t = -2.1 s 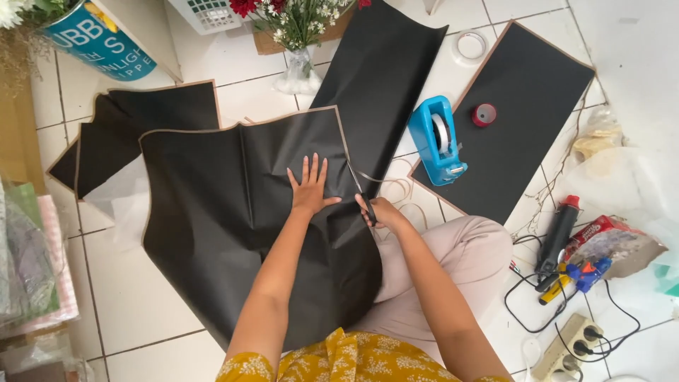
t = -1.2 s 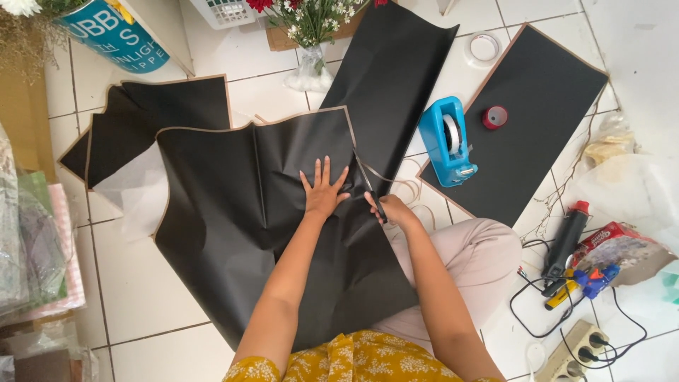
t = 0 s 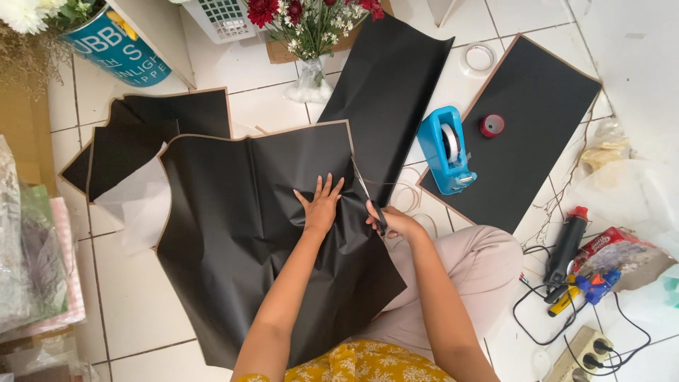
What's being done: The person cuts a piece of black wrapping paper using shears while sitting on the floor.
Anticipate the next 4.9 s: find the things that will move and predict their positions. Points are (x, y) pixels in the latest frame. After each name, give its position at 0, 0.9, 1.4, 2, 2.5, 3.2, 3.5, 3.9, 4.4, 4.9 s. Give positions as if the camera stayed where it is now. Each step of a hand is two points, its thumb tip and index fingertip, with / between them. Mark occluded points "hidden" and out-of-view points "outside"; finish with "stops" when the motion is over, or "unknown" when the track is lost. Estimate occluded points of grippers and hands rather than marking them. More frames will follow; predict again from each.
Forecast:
right hand: (363, 202)/(369, 224) (358, 193)/(360, 217) (357, 194)/(357, 217) (357, 196)/(358, 218) (359, 195)/(361, 217) (359, 197)/(362, 218) (359, 194)/(362, 215) stops

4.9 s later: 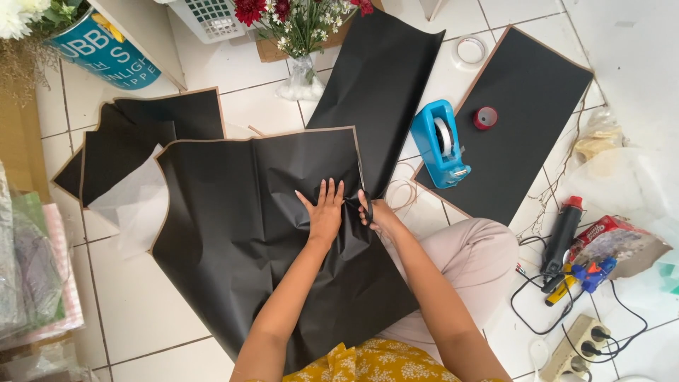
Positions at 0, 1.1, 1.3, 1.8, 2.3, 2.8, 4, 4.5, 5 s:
black-handled shears: (365, 195) (366, 193) (366, 191) (366, 189) (366, 188) (366, 184) (369, 179) stops
left hand: (343, 199)/(343, 182) (345, 204)/(346, 186) (345, 204)/(345, 186) (346, 207)/(346, 188) (347, 207)/(346, 189) (346, 208)/(346, 190) (348, 209)/(348, 192) stops
right hand: (357, 189)/(359, 210) (357, 188)/(359, 209) (357, 185)/(359, 207) (357, 184)/(360, 205) (357, 183)/(360, 204) (358, 180)/(360, 201) (362, 175)/(361, 196) stops

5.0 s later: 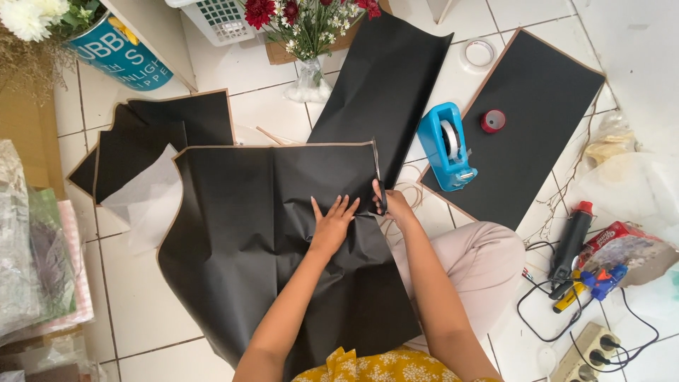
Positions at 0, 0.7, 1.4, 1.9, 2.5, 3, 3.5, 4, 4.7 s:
large creased black wrapping paper with gold border: (281, 249) (276, 246) (280, 253) (280, 252) (279, 254) (272, 224) (276, 223) (280, 214) (281, 215)
black-handled shears: (379, 183) (379, 186) (381, 177) (383, 176) (386, 176) (394, 167) (394, 180) stops
left hand: (354, 217)/(360, 199) (335, 208)/(344, 190) (345, 219)/(356, 202) (349, 221)/(360, 205) (347, 220)/(358, 203) (335, 204)/(351, 189) (338, 246)/(356, 219) (272, 219)/(275, 188) (334, 288)/(336, 249)
right hand: (371, 179)/(373, 200) (373, 181)/(370, 206) (375, 175)/(371, 197) (377, 175)/(372, 197) (378, 175)/(375, 196) (386, 173)/(396, 172) (382, 185)/(384, 175) (391, 212)/(394, 216) (408, 202)/(415, 195)

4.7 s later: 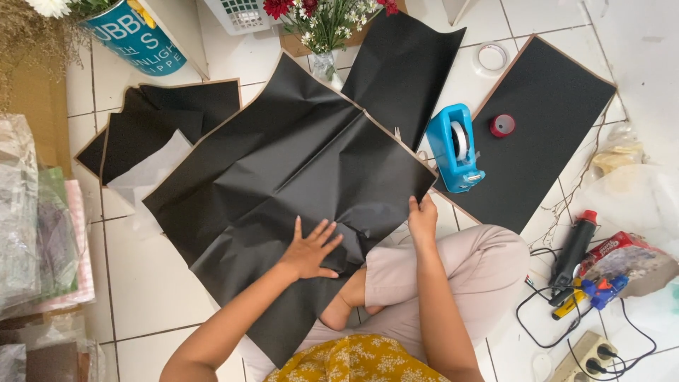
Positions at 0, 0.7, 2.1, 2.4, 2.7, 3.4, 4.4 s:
large creased black wrapping paper with gold border: (289, 202) (273, 185) (248, 190) (249, 186) (246, 189) (240, 188) (239, 186)
black-handled shears: (398, 135) (398, 135) (398, 135) (398, 135) (398, 135) (398, 174) (411, 177)
left hand: (337, 276)/(341, 238) (263, 235)/(267, 223) (315, 177)/(290, 159) (314, 185)/(296, 160) (334, 194)/(325, 168) (353, 222)/(373, 198) (365, 214)/(367, 194)
right hand: (414, 196)/(421, 189) (396, 207)/(395, 204) (377, 203)/(379, 200) (374, 210)/(376, 208) (370, 205)/(370, 201) (396, 202)/(410, 190) (410, 202)/(416, 194)

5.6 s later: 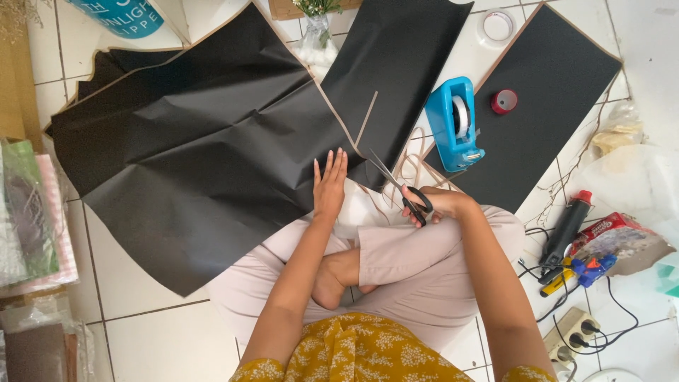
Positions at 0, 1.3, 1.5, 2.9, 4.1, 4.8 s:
large creased black wrapping paper with gold border: (212, 149) (236, 148) stops
left hand: (343, 175)/(346, 154) (351, 182)/(366, 164) (352, 181)/(366, 163) (352, 182)/(364, 162) (354, 183)/(365, 164) (358, 185)/(366, 165)
right hand: (398, 185)/(405, 217) (390, 184)/(400, 210) (390, 184)/(400, 210) (392, 189)/(405, 207) (389, 184)/(401, 203) (388, 182)/(400, 201)

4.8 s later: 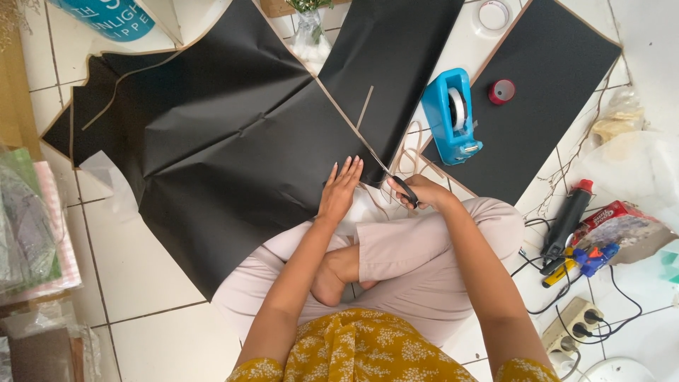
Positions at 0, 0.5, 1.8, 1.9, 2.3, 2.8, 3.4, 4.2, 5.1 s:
left hand: (356, 182)/(363, 162) (356, 182)/(364, 163) (357, 184)/(367, 165) (357, 184)/(367, 165) (359, 185)/(369, 166) (360, 185)/(369, 166) (362, 185)/(371, 167) (363, 192)/(376, 172) (365, 194)/(378, 175)

